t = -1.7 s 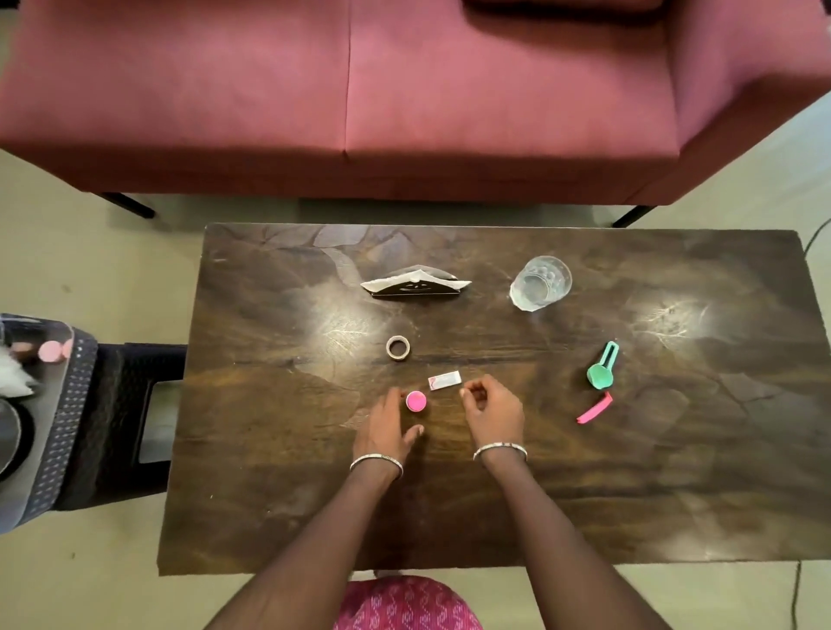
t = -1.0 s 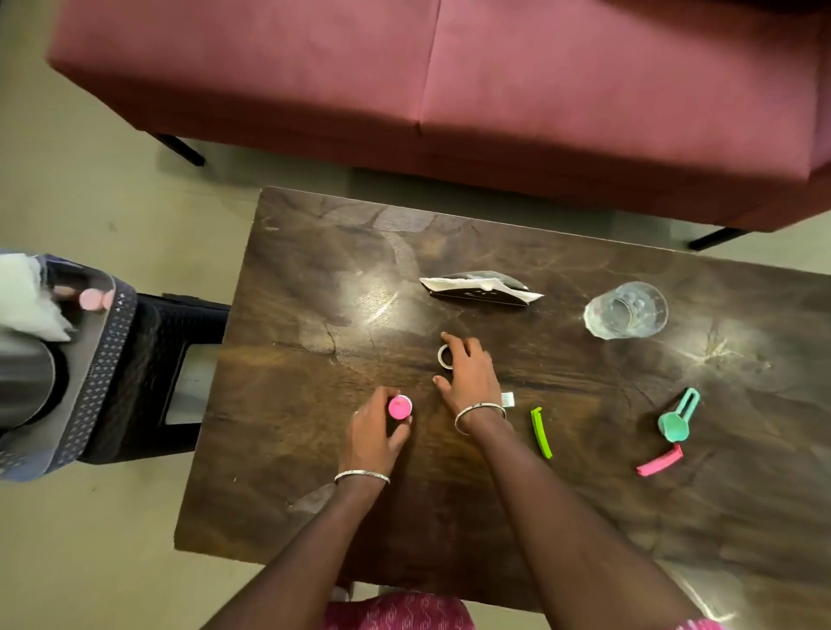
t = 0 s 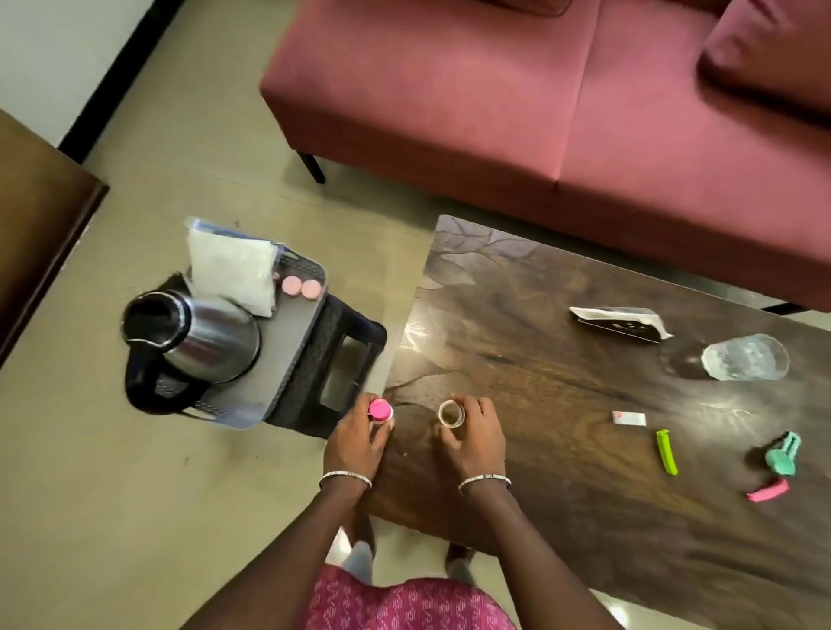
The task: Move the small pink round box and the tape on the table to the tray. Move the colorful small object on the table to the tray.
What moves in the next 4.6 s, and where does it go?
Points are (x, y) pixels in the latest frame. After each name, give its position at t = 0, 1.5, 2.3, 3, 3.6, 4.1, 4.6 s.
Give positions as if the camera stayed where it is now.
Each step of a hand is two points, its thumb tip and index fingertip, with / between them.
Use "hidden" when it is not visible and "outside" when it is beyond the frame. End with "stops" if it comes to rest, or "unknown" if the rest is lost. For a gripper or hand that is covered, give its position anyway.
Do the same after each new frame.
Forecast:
small bright pink round box: (379, 410) (266, 298) stops
small tape roll: (451, 413) (282, 306) stops
pink bag clip: (767, 492) (767, 492) (767, 492) (767, 492) (767, 492) (761, 489) (749, 497)
left hand: (393, 420)/(378, 403) (260, 301)/(260, 289) (272, 348)/(277, 342) (448, 418)/(451, 413) (635, 455)/(628, 453) (674, 454)/(647, 455) (661, 453)/(646, 449)
right hand: (441, 432)/(451, 407) (286, 309)/(294, 298) (333, 351)/(338, 345) (515, 436)/(514, 435) (715, 492)/(709, 487) (759, 491)/(774, 503) (739, 498)/(746, 504)

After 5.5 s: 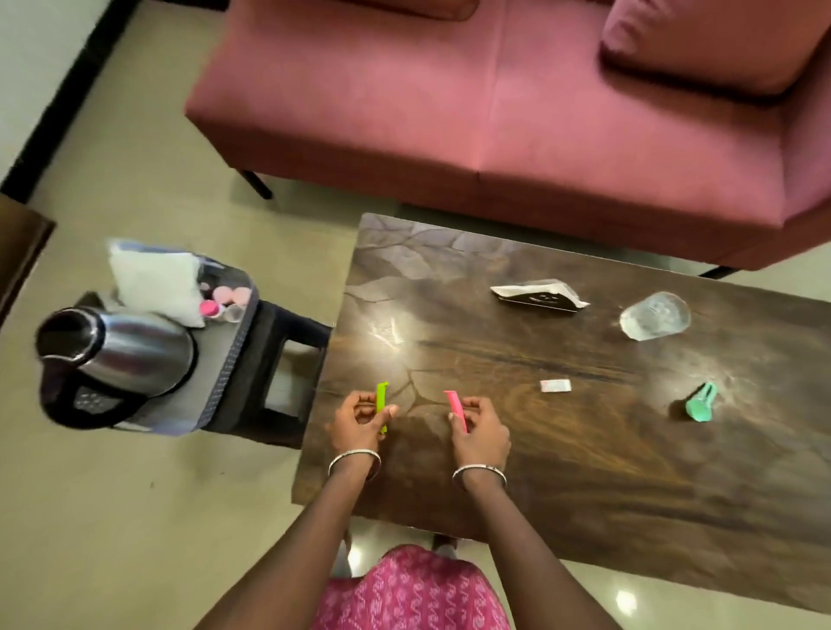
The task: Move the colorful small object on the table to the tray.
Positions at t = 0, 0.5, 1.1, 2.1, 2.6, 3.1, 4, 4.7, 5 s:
lime green bag clip: (382, 404) (197, 390) (189, 348) (203, 342) (203, 340) (207, 346) stops
pink bag clip: (457, 410) (292, 390) (206, 343) (211, 342) (209, 355) stops
left hand: (395, 412)/(379, 405) (194, 394)/(191, 396) (175, 352)/(175, 353) (193, 347)/(197, 346) (203, 347)/(197, 346) (201, 355)/(202, 345) (317, 385)/(324, 383) (528, 394)/(529, 388) (541, 393)/(536, 373)
right hand: (453, 415)/(462, 407) (270, 389)/(277, 396) (187, 338)/(195, 337) (209, 329)/(213, 330) (237, 337)/(224, 339) (262, 358)/(251, 358) (376, 393)/(368, 391) (612, 424)/(607, 418) (679, 418)/(679, 410)

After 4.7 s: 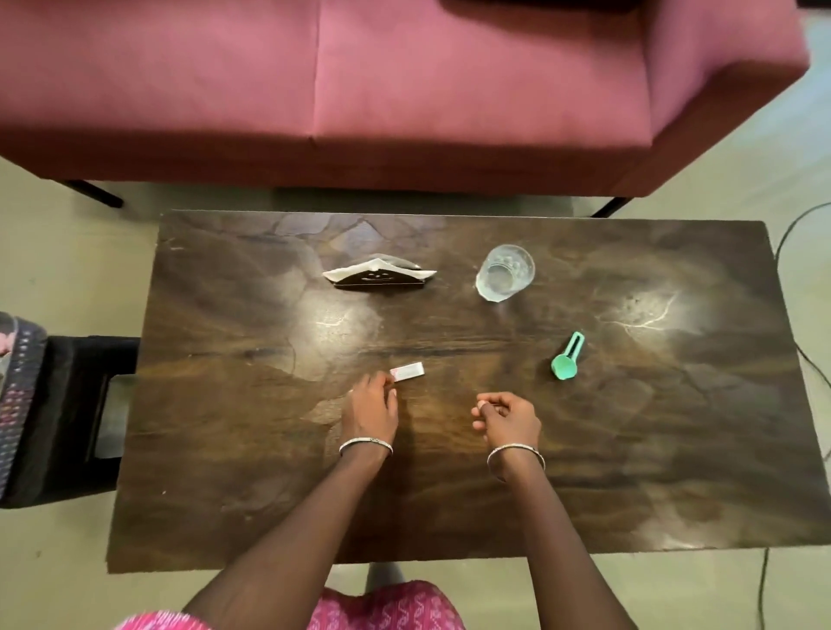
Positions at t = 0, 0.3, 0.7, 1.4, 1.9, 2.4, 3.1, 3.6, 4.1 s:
small white eraser: (406, 372) (416, 371) (418, 374) (343, 415) (130, 530) outside outside outside outside
mint green measuring scoop: (566, 361) (566, 361) (570, 368) (445, 424) (289, 491) (68, 537) outside (33, 397) (42, 396)
left hand: (389, 392)/(392, 385) (414, 385)/(408, 363) (416, 380)/(406, 367) (345, 429)/(341, 385) (149, 542)/(131, 518) outside outside outside outside
right hand: (485, 409)/(477, 405) (559, 389)/(559, 379) (553, 371)/(568, 360) (413, 449)/(429, 427) (230, 535)/(253, 535) outside outside outside outside

